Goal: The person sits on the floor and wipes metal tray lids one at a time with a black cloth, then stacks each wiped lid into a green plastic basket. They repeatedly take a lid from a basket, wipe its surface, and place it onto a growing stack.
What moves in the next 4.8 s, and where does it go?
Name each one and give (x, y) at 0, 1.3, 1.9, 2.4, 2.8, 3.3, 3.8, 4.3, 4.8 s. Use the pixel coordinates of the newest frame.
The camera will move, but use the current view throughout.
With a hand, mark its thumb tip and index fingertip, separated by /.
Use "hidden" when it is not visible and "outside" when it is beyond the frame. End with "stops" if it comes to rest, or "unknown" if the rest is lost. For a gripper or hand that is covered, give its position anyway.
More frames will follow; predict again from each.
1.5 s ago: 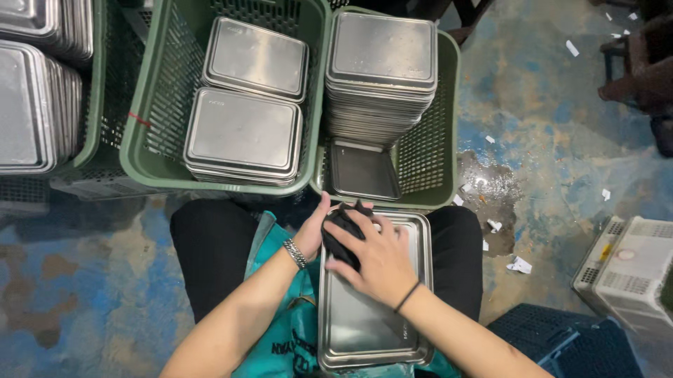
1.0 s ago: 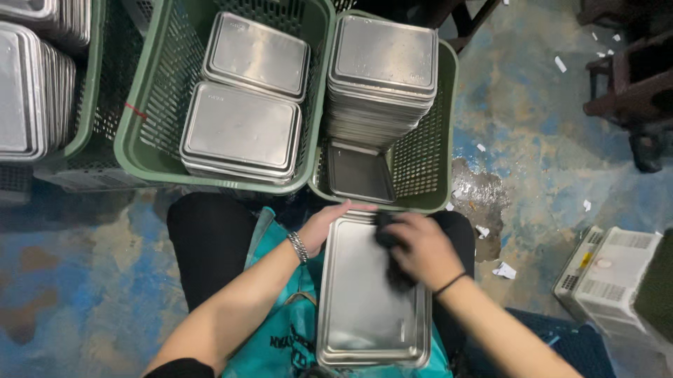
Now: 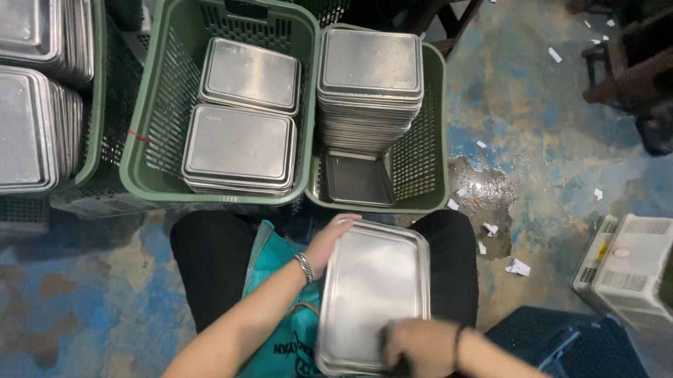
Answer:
black cloth: (391, 349) (334, 288) (331, 283) (332, 283) (333, 279) (334, 277) (335, 273) (432, 316) (369, 270)
metal tray lid: (374, 297) (239, 143) stops
metal tray lid: (359, 180) (359, 171) (351, 178) (351, 163) (347, 170) (354, 179) (356, 140) (386, 264) (385, 289)
left hand: (354, 229)/(362, 224) (355, 200)/(353, 193) (338, 202)/(339, 199) (332, 181)/(341, 171) (319, 179)/(334, 177) (328, 169)/(340, 163) (328, 164)/(338, 161) (347, 221)/(354, 210) (344, 230)/(351, 239)
right hand: (402, 348)/(386, 345) (333, 291)/(334, 280) (329, 284)/(327, 273) (330, 283)/(329, 271) (331, 280)/(329, 271) (334, 280)/(333, 269) (335, 278)/(336, 266) (463, 301)/(448, 270) (354, 286)/(342, 244)

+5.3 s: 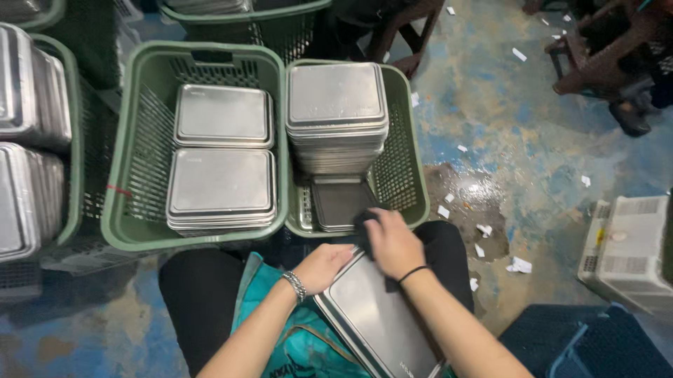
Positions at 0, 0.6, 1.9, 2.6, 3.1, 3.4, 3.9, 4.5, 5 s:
black cloth: (365, 229) (359, 317) (383, 290) (360, 323) (393, 367) (349, 290) (338, 328) (361, 301) (355, 307)
metal tray lid: (379, 315) (331, 274) (367, 318) (365, 314) (367, 318) (368, 317) (323, 255) (223, 184) (222, 183)
left hand: (349, 255)/(355, 255) (312, 219)/(345, 212) (323, 236)/(347, 238) (305, 227)/(346, 236) (325, 236)/(350, 238) (325, 251)/(347, 248) (278, 265)/(275, 252) (251, 165)/(247, 149) (343, 294)/(346, 289)
right hand: (373, 240)/(376, 225) (363, 320)/(362, 306) (382, 296)/(372, 277) (332, 346)/(320, 334) (404, 373)/(390, 360) (347, 273)/(340, 254) (377, 339)/(350, 337) (369, 296)/(361, 284) (373, 288)/(371, 285)

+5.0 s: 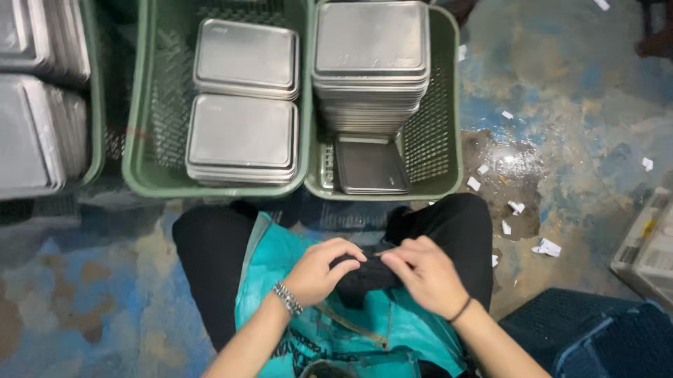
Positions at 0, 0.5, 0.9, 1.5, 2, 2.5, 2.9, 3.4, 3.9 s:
black cloth: (366, 275) (377, 257) (376, 233) (354, 209) (371, 239) (439, 207) (367, 277) (416, 178) (450, 185)
left hand: (355, 262)/(359, 257) (344, 222)/(343, 208) (333, 242)/(318, 242) (361, 234)/(355, 185) (350, 209)/(348, 201) (456, 318)/(481, 286) (336, 262)/(322, 240) (416, 198)/(419, 165) (351, 199)/(354, 195)
right hand: (387, 259)/(385, 255) (430, 270)/(424, 255) (443, 229)/(429, 215) (361, 238)/(373, 211) (410, 227)/(409, 210) (386, 233)/(385, 198) (357, 288)/(347, 268) (458, 179)/(419, 146) (486, 166)/(456, 151)

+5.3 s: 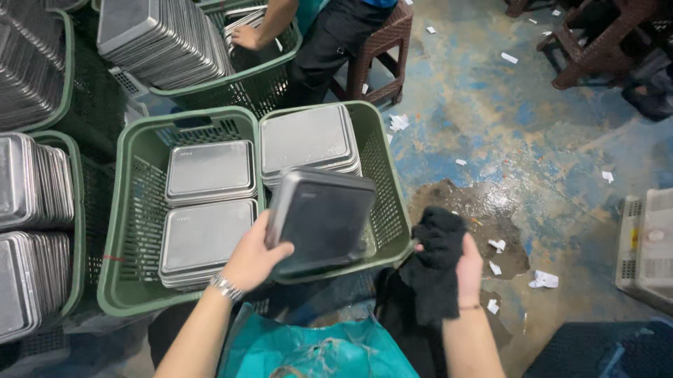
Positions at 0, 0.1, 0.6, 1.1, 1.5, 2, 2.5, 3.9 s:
black cloth: (436, 260) (444, 280) (337, 342) (365, 305) (477, 353) (333, 371) (350, 336) (358, 347)
metal tray lid: (321, 220) (336, 260) (381, 346) (379, 361) (368, 345) (366, 354) (357, 363) (361, 354)
left hand: (291, 248)/(281, 220) (294, 276)/(289, 245) (323, 297)/(338, 289) (328, 299)/(341, 283) (317, 307)/(327, 292) (307, 259)/(349, 266) (315, 267)/(348, 270) (323, 266)/(354, 270)
right hand: (461, 229)/(435, 217) (472, 252)/(444, 238) (318, 362)/(318, 307) (342, 301)/(349, 265) (472, 336)/(472, 328) (319, 369)/(314, 356) (359, 362)/(352, 350) (349, 346)/(341, 338)

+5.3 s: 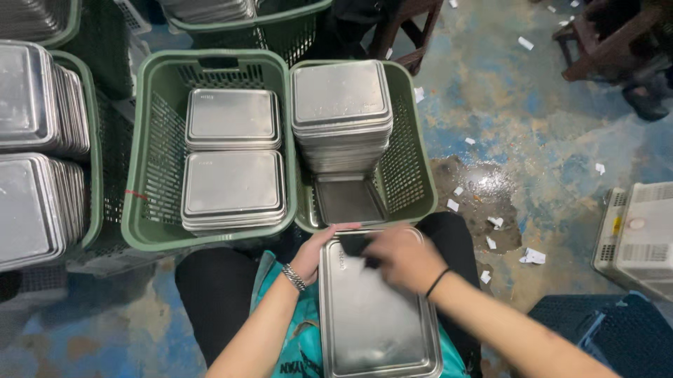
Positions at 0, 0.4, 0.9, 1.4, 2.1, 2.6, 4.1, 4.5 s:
black cloth: (360, 248) (314, 348) (333, 297) (333, 302) (327, 296) (330, 296) (438, 288) (418, 244)
metal tray lid: (379, 305) (364, 284) (223, 185) (232, 183) stops
metal tray lid: (350, 202) (350, 202) (350, 202) (352, 198) (351, 187) (345, 178) (389, 296) (393, 303)
left hand: (334, 227)/(358, 228) (321, 266)/(322, 253) (256, 213)/(249, 192) (344, 218)/(344, 211) (330, 202)/(339, 185) (328, 186)/(341, 177) (343, 249)/(355, 246) (344, 262)/(356, 252)
right hand: (384, 285)/(372, 270) (344, 364)/(329, 364) (337, 309)/(331, 298) (328, 306)/(323, 297) (324, 304)/(319, 295) (327, 297)/(322, 288) (428, 319)/(409, 284) (417, 246)/(425, 233)

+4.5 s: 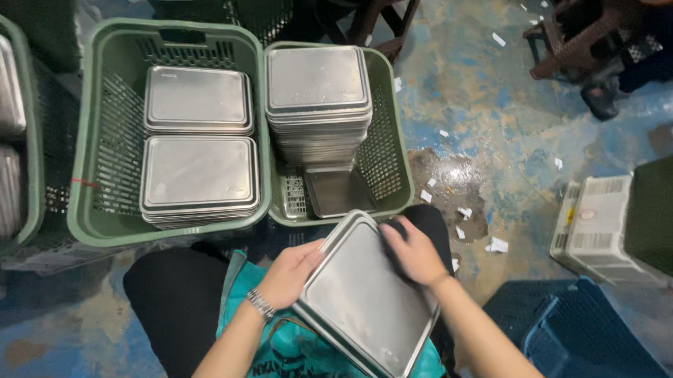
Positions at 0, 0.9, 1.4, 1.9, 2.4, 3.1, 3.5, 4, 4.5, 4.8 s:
black cloth: (393, 235) (319, 244) (343, 251) (395, 314) (330, 328) (284, 318) (310, 291) (303, 298) (299, 294) (321, 277)
metal tray lid: (368, 294) (345, 285) (350, 301) (355, 299) (354, 293) (266, 213) (201, 174) stops
metal tray lid: (340, 192) (340, 192) (340, 192) (340, 192) (340, 192) (340, 192) (340, 192) (345, 181) (324, 143) (325, 150)
left hand: (319, 254)/(332, 244) (301, 202)/(332, 205) (312, 213)/(334, 218) (318, 221)/(339, 224) (305, 213)/(335, 223) (234, 228)/(227, 223) (235, 149)/(224, 119) (348, 218)/(336, 223) (280, 180)/(293, 172) (298, 184)/(297, 167)
right hand: (392, 237)/(400, 224) (321, 282)/(299, 264) (347, 273)/(338, 249) (395, 310)/(388, 280) (319, 342)/(296, 334) (313, 333)/(300, 328) (319, 304)/(311, 287) (310, 304)/(300, 292) (306, 298)/(299, 285) (338, 281)/(326, 266)

